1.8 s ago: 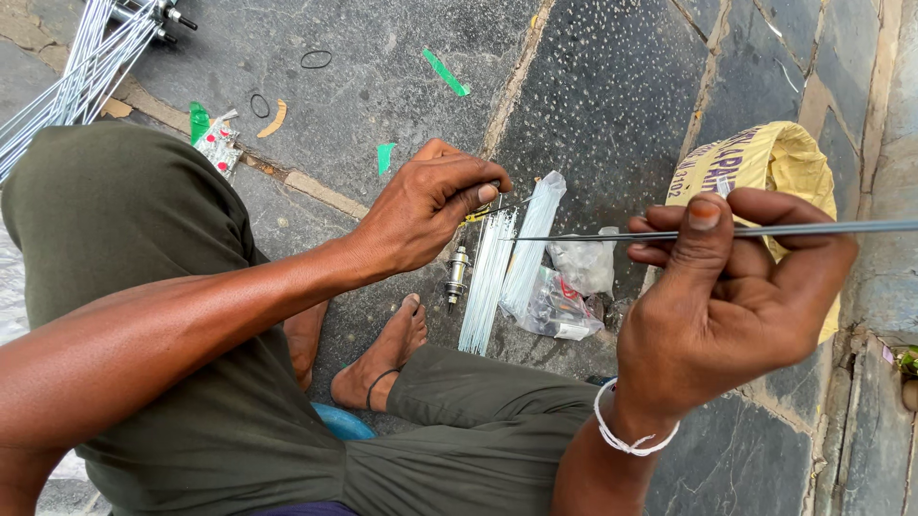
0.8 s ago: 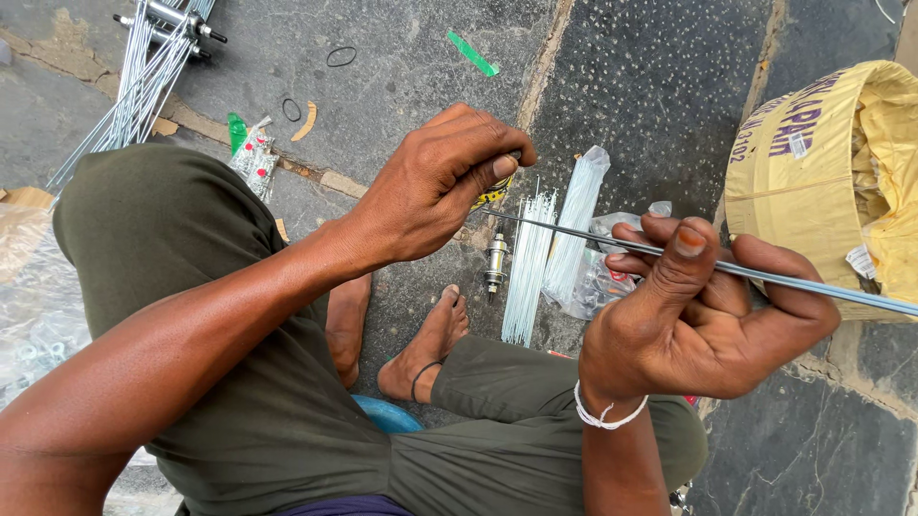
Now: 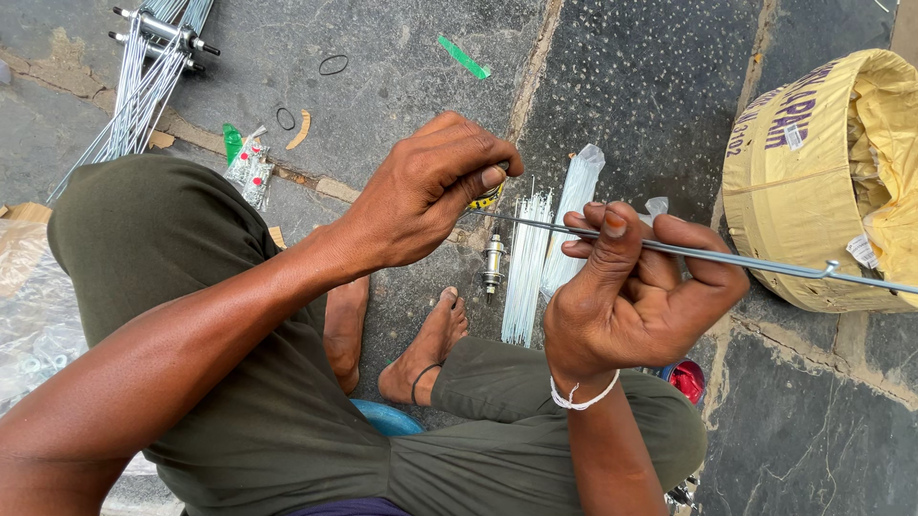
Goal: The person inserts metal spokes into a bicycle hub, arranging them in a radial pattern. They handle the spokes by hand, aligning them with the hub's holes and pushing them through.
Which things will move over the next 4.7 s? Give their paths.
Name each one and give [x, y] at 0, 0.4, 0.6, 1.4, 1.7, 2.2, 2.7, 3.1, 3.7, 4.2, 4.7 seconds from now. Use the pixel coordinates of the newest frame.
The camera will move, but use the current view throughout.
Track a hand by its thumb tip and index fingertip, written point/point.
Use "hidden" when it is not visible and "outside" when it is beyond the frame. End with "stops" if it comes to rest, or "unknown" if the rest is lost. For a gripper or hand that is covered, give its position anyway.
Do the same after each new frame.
metal bicycle hub: [488, 189] [485, 187] [482, 190] [466, 155] [457, 126] [444, 141] [438, 129] [452, 127] [466, 152] [471, 148] [473, 148]
bunch of metal spokes: [703, 255] [709, 266] [711, 283] [509, 180] hidden hidden hidden hidden hidden hidden hidden
bunch of metal spokes: hidden hidden hidden hidden hidden hidden [547, 245] [604, 181] [742, 198] [702, 159] [595, 145]
left hand: [505, 179]/[515, 171] [502, 178]/[511, 170] [502, 181]/[511, 173] [492, 141]/[492, 134] [495, 134]/[486, 115] [490, 143]/[486, 124] [484, 130]/[476, 114] [500, 130]/[495, 112] [513, 154]/[509, 138] stops
right hand: [633, 205]/[671, 224] [713, 250]/[736, 238] [723, 252]/[744, 257] [577, 179]/[574, 179] [529, 245]/[542, 243] [540, 248]/[541, 249] [542, 248]/[549, 248] [597, 189]/[603, 188] [779, 137]/[816, 162] [625, 141]/[673, 137] [559, 168]/[568, 167]

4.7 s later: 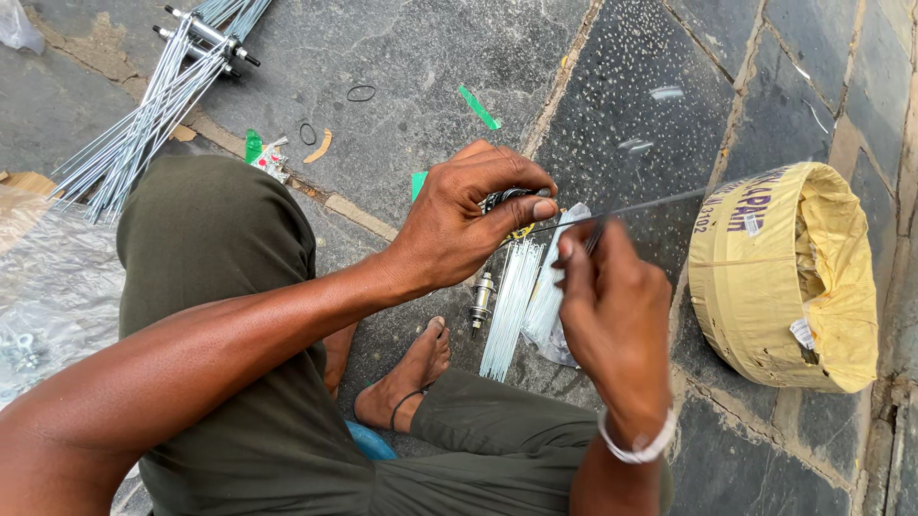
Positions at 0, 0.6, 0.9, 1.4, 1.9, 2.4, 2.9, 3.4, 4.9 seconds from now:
metal bicycle hub: [514, 202] [512, 202] [512, 205] [511, 204] [509, 207] [507, 204] [509, 203] [485, 153] [495, 199]
bunch of metal spokes: [617, 215] [720, 280] [727, 264] [723, 283] [716, 275] [708, 272] [664, 184] hidden hidden
left hand: [552, 215]/[550, 198] [551, 214]/[550, 200] [552, 217]/[549, 202] [548, 212]/[549, 198] [546, 216]/[549, 200] [543, 206]/[548, 195] [543, 203]/[549, 189] [527, 153]/[526, 140] [538, 200]/[539, 186]
right hand: [583, 230]/[591, 230] [730, 251]/[752, 266] [668, 240]/[681, 239] [753, 272]/[774, 281] [712, 231]/[734, 239] [684, 239]/[699, 248] [596, 235]/[612, 219] [517, 288]/[530, 288] [635, 210]/[659, 208]

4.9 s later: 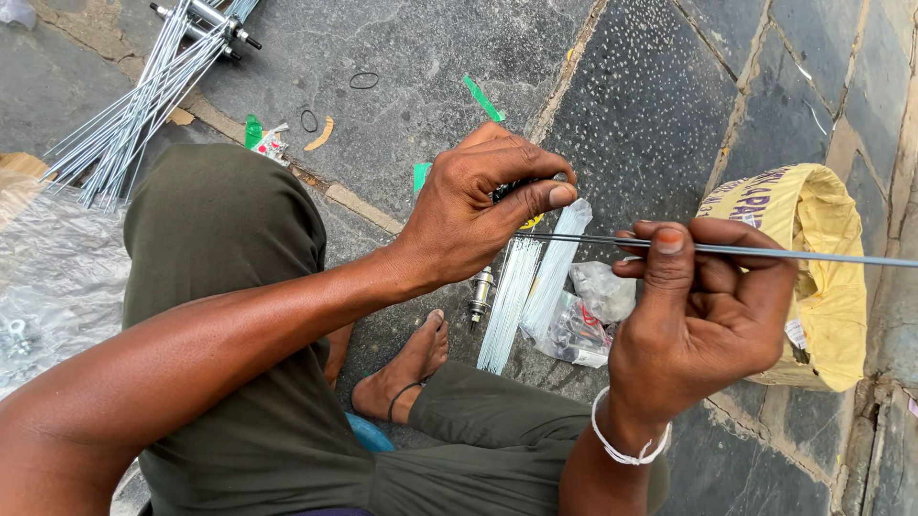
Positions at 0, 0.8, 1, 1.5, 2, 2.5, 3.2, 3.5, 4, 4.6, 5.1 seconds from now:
metal bicycle hub: [522, 198] [523, 193] [524, 189] [517, 169] [512, 176] [525, 197] [524, 211] [528, 212] [532, 208] [524, 206] [518, 200]
bunch of metal spokes: [710, 248] [704, 236] [637, 204] hidden hidden hidden hidden hidden hidden hidden hidden
bunch of metal spokes: hidden hidden hidden hidden hidden [769, 228] [714, 257] [715, 253] [674, 247] [725, 282] [719, 157]
left hand: [568, 201]/[567, 186] [566, 194]/[570, 184] [564, 191]/[569, 181] [552, 163]/[557, 154] [552, 168]/[558, 159] [567, 193]/[575, 184] [569, 208]/[578, 198] [573, 217]/[579, 204] [572, 201]/[578, 192] [569, 212]/[570, 203] [561, 203]/[563, 194]
right hand: [674, 217]/[700, 216] [659, 232]/[675, 228] [631, 196]/[645, 177] [514, 289]/[525, 289] [519, 291]/[530, 290] [791, 220]/[817, 216] [716, 229]/[753, 251] [713, 216]/[752, 240] [638, 248]/[635, 254] [756, 266]/[775, 273] [710, 216]/[700, 220]

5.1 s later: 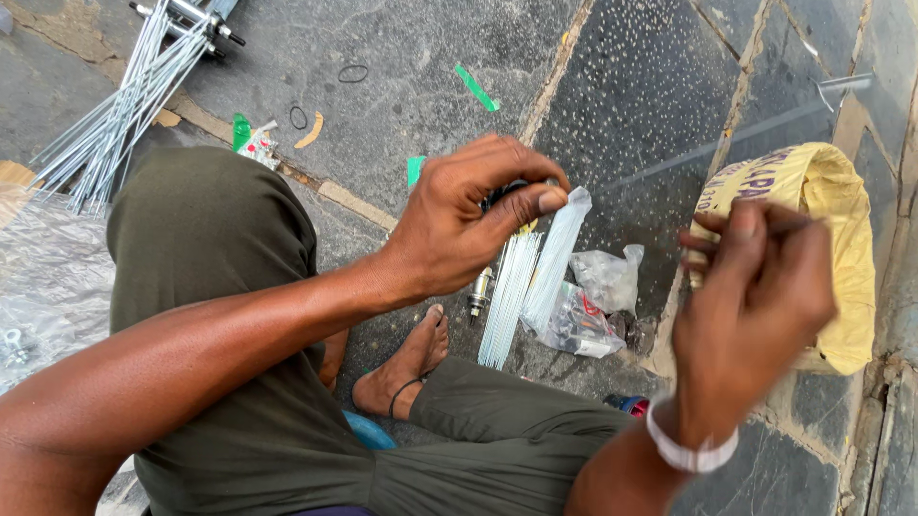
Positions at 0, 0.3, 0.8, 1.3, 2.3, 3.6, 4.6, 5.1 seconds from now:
metal bicycle hub: [514, 201] [493, 176] [537, 190] [578, 250] [565, 253] [556, 302] [514, 225] [506, 223]
left hand: [558, 202]/[560, 192] [541, 174]/[544, 163] [565, 173]/[571, 160] [602, 235]/[615, 218] [603, 230]/[605, 208] [590, 225]/[599, 165] [528, 13]/[528, 101] [520, 30]/[531, 98]
right hand: [717, 206]/[706, 210] [529, 239]/[536, 246] [552, 192]/[564, 176] [551, 246]/[601, 227] [512, 308]/[557, 267] [714, 306]/[775, 353] [487, 249]/[504, 257] [506, 307]/[510, 325]

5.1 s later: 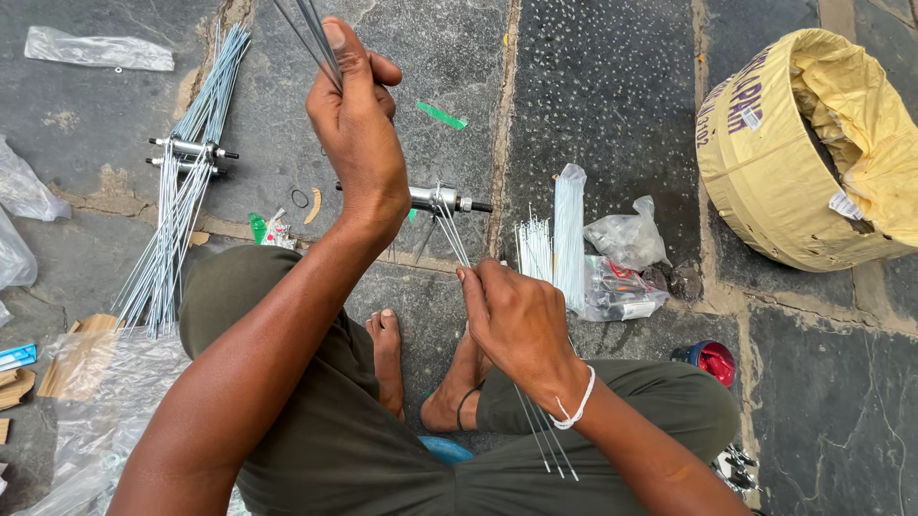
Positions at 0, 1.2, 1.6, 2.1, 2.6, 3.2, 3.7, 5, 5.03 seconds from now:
metal bicycle hub: [420, 199] [454, 225] [450, 262] [443, 236] [439, 173] [423, 194] [416, 202] [447, 240] [447, 239]
bunch of metal spokes: hidden hidden hidden hidden hidden hidden [570, 254] [611, 310] [611, 310]
left hand: [334, 46]/[390, 92] [413, 68]/[431, 130] [457, 114]/[456, 168] [473, 130]/[454, 182] [417, 73]/[424, 149] [396, 72]/[419, 145] [393, 66]/[413, 137] [404, 78]/[433, 149] [404, 78]/[433, 150]
right hand: [463, 272]/[478, 287] [484, 265]/[476, 253] [560, 225]/[548, 218] [619, 119]/[620, 131] [533, 287]/[545, 283] [533, 285]/[540, 283] [555, 245]/[561, 257] [655, 326]/[642, 304] [650, 325]/[640, 303]

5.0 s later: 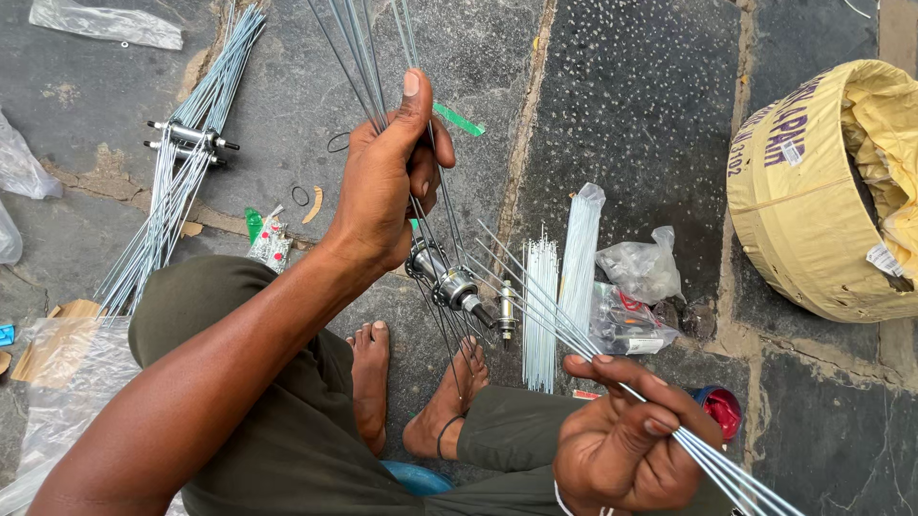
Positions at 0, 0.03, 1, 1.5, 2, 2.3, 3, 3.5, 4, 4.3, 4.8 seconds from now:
metal bicycle hub: [442, 275] [442, 275] [439, 278] [440, 279] [433, 277] [446, 285] [440, 285] [425, 280] [423, 280] [424, 273] [430, 267]
bunch of metal spokes: [624, 384] [624, 383] [583, 378] [653, 345] [599, 272] [606, 387] [541, 344] [601, 405] [604, 374] [625, 368] [645, 363]
left hand: [409, 83]/[438, 167] [409, 83]/[438, 167] [412, 83]/[440, 172] [403, 82]/[436, 167] [413, 75]/[436, 170] [394, 72]/[425, 168] [386, 74]/[420, 166] [377, 74]/[418, 169] [371, 94]/[419, 172] [367, 99]/[419, 172] [360, 105]/[419, 171]
right hand: [675, 418]/[661, 380] [669, 414]/[659, 378] [580, 377]/[583, 350] [631, 332]/[625, 313] [599, 304]/[587, 285] [681, 412]/[655, 392] [568, 338]/[565, 318] [721, 461]/[666, 434] [720, 411]/[675, 393] [692, 416]/[679, 397] [685, 371]/[655, 349]

